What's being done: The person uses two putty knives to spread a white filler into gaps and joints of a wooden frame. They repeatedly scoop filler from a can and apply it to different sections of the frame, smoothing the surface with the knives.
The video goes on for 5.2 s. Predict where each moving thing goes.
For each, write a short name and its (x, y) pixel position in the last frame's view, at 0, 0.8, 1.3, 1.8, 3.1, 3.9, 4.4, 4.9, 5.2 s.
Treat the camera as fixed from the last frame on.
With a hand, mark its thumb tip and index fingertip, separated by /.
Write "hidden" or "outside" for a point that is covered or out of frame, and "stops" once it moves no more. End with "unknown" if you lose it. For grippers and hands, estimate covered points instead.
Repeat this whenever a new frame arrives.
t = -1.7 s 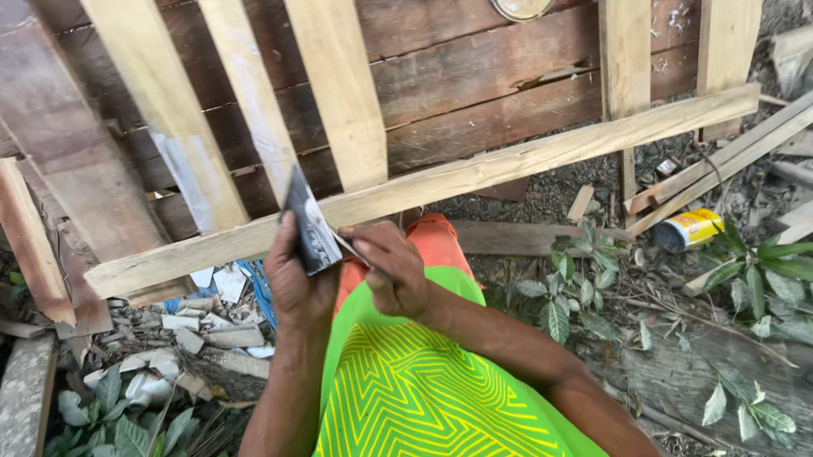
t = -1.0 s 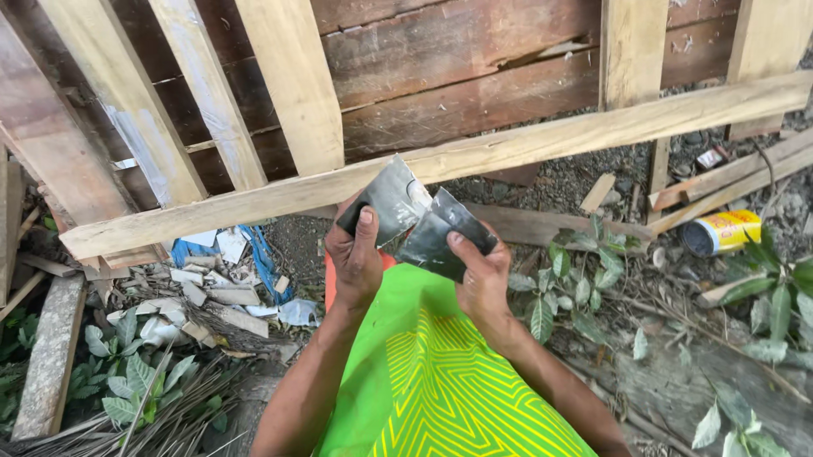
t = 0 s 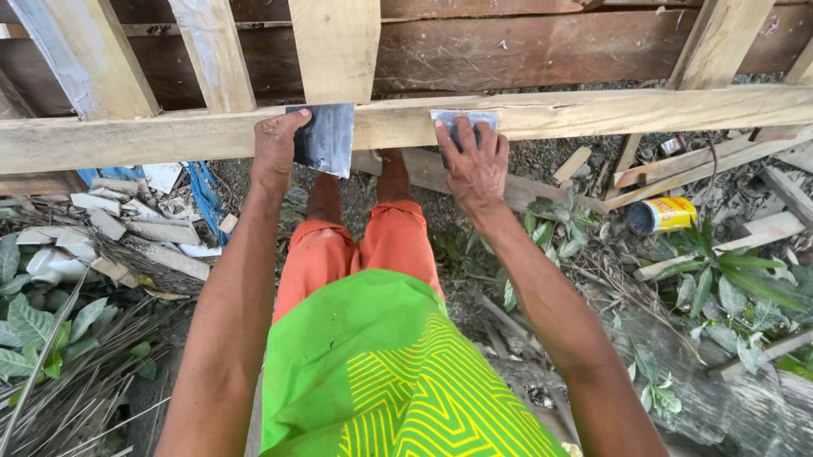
metal putty knife with black grip: (321, 137) (323, 134) (325, 140) (323, 136) (322, 123) (321, 128) (322, 123) (480, 167) (522, 149)
metal putty knife with black grip: (464, 129) (460, 128) (494, 133) (522, 125) (548, 121) (512, 111) (410, 155) (537, 206) (553, 219)
left hand: (304, 114)/(300, 131) (306, 108)/(303, 128) (308, 116)/(300, 133) (304, 112)/(309, 120) (304, 103)/(305, 107) (303, 107)/(305, 119) (303, 102)/(304, 113) (464, 149)/(469, 143) (505, 127)/(507, 119)
right hand: (456, 155)/(440, 123) (456, 174)/(438, 131) (485, 171)/(472, 129) (514, 162)/(501, 119) (536, 157)/(528, 115) (501, 134)/(515, 97) (412, 172)/(410, 137) (531, 209)/(549, 183) (550, 216)/(559, 194)

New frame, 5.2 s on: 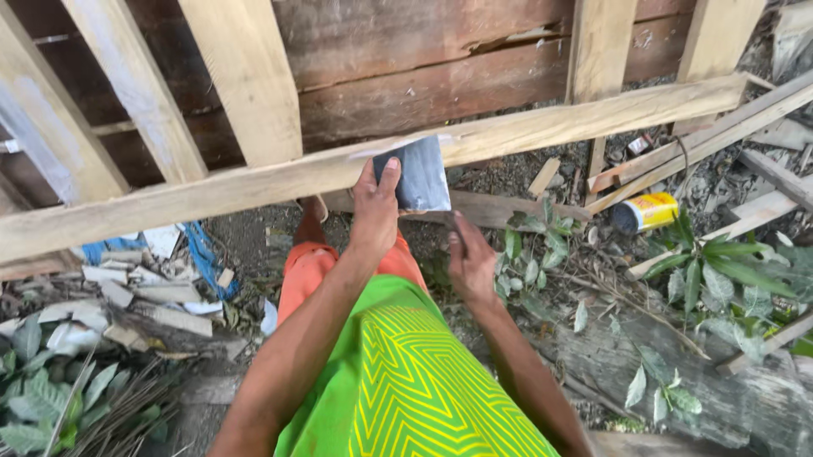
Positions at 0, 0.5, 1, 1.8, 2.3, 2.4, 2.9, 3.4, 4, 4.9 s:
metal putty knife with black grip: (414, 175) (440, 154) (444, 151) (316, 172) (294, 174) (295, 173) (295, 171) (298, 170) (297, 175) (209, 257)
metal putty knife with black grip: (456, 232) (480, 216) (479, 211) (491, 142) (483, 143) (481, 139) (470, 151) (489, 138) (460, 142) (433, 126)
left hand: (393, 159)/(398, 152) (419, 149)/(423, 145) (423, 148)/(425, 142) (292, 159)/(297, 159) (269, 162)/(272, 153) (269, 160)/(272, 154) (270, 158)/(273, 150) (270, 157)/(273, 150) (272, 162)/(276, 156) (180, 251)/(185, 252)
right hand: (453, 230)/(458, 210) (497, 213)/(498, 198) (497, 205)/(493, 194) (482, 167)/(474, 142) (479, 173)/(460, 146) (478, 173)/(458, 143) (473, 184)/(450, 153) (487, 175)/(467, 145) (457, 162)/(462, 132) (439, 132)/(430, 114)

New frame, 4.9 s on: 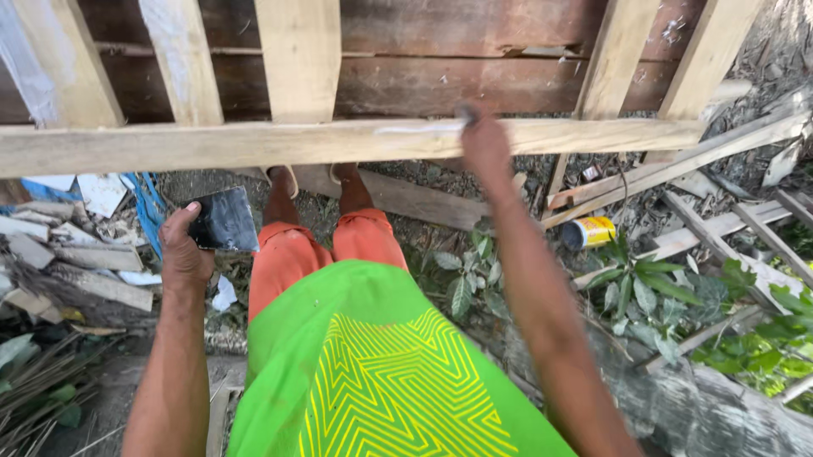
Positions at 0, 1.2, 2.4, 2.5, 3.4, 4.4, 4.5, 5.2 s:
metal putty knife with black grip: (224, 220) (388, 169) (302, 151) (304, 144) (460, 178) (585, 168) (579, 160) (586, 168)
metal putty knife with black grip: (467, 118) (467, 245) (462, 151) (460, 153) (517, 191) (612, 217) (613, 219) (593, 209)
left hand: (193, 209)/(197, 210) (373, 154)/(375, 153) (286, 135)/(289, 139) (284, 130)/(289, 137) (449, 168)/(452, 166) (572, 151)/(573, 151) (565, 142)/(566, 141) (585, 177)/(586, 157)
right hand: (473, 124)/(466, 106) (474, 247)/(478, 224) (456, 177)/(445, 148) (456, 179)/(439, 153) (525, 209)/(538, 185) (620, 243)/(628, 210) (630, 245)/(627, 212) (603, 206)/(601, 197)

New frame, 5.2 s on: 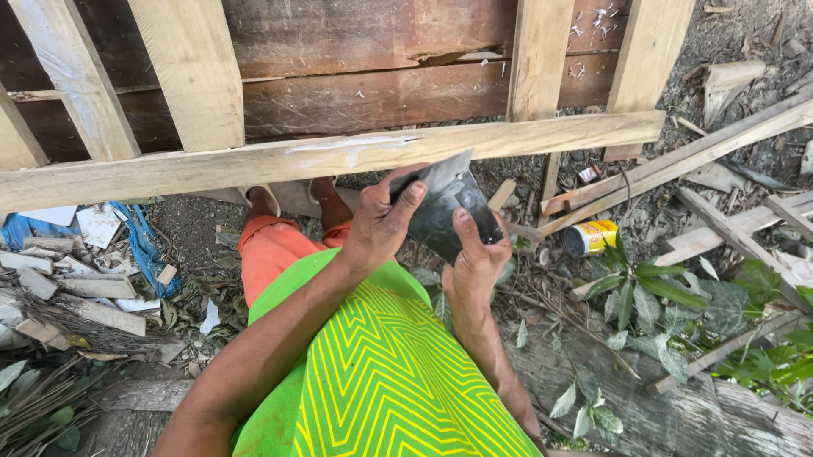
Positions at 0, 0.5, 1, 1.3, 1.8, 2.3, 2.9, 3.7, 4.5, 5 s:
metal putty knife with black grip: (429, 176) (254, 173) (224, 170) (225, 170) (223, 169) (223, 170) (229, 168) (283, 216) (81, 353) outside
metal putty knife with black grip: (455, 218) (433, 183) (426, 148) (430, 157) (425, 154) (423, 160) (428, 154) (266, 263) (236, 304) (141, 364)
left hand: (424, 186)/(432, 165) (226, 166)/(235, 159) (197, 168)/(203, 163) (197, 166)/(204, 163) (196, 166)/(204, 161) (195, 167)/(204, 161) (200, 167)/(207, 162) (265, 208)/(272, 197) (53, 350)/(73, 323) outside
right hand: (461, 215)/(465, 206) (440, 199)/(435, 180) (425, 175)/(406, 150) (433, 183)/(411, 159) (419, 177)/(405, 149) (421, 192)/(404, 160) (425, 187)/(412, 157) (262, 263)/(249, 243) (234, 297)/(243, 285) (138, 367)/(151, 342)

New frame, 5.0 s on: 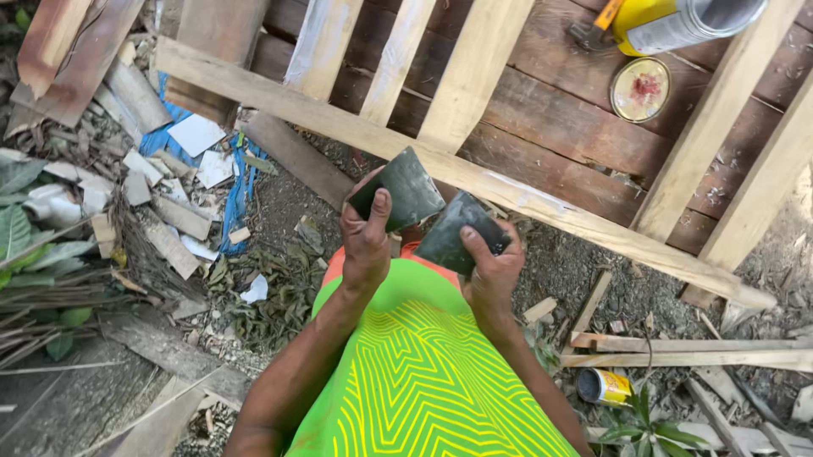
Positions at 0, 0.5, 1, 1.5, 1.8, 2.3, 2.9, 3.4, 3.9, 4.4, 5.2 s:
metal putty knife with black grip: (399, 190) (436, 253) (465, 203) (523, 212) (555, 223) (416, 138) (394, 135) (399, 135) stops
metal putty knife with black grip: (462, 235) (492, 229) (469, 261) (535, 267) (565, 261) (597, 228) (590, 219) (592, 220) (576, 230) (574, 245) (575, 212)
left hand: (384, 192)/(393, 173) (435, 248)/(443, 232) (450, 192)/(456, 193) (509, 215)/(513, 196) (544, 233)/(551, 215) (408, 124)/(410, 122) (386, 122)/(383, 121) (390, 122)/(388, 122) stops
right hand: (469, 234)/(479, 223) (493, 227)/(502, 225) (465, 280)/(469, 258) (543, 268)/(550, 258) (570, 264)/(578, 255) (595, 241)/(602, 224) (577, 234)/(579, 213) (590, 246)/(580, 219) (583, 224)/(580, 227) (582, 240)/(581, 240) (564, 231)/(571, 211)

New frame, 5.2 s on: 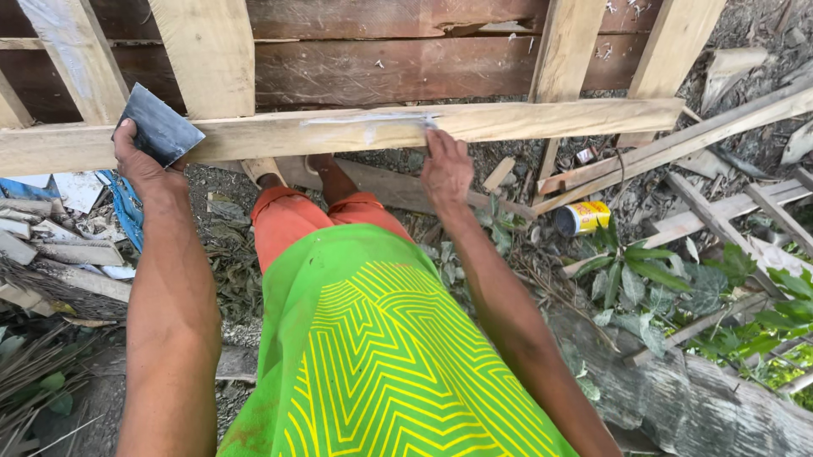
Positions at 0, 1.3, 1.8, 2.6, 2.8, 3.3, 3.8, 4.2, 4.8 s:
metal putty knife with black grip: (159, 126) (396, 173) (435, 244) (421, 254) (382, 204) (441, 274) (416, 304) (314, 203) (342, 317)
metal putty knife with black grip: (431, 129) (440, 216) (479, 214) (447, 261) (447, 261) (490, 322) (530, 337) (724, 150) (712, 33)
left hand: (126, 124)/(132, 116) (380, 162)/(384, 150) (438, 224)/(449, 210) (422, 238)/(435, 221) (366, 200)/(375, 168) (402, 294)/(417, 284) (402, 309)/(409, 283) (299, 208)/(301, 199) (323, 310)/(319, 308)
right hand: (427, 159)/(425, 131) (432, 215)/(442, 195) (497, 198)/(498, 191) (455, 251)/(459, 234) (461, 247)/(475, 233) (499, 329)/(509, 316) (532, 343)/(543, 339) (723, 158)/(729, 140) (716, 51)/(711, 30)

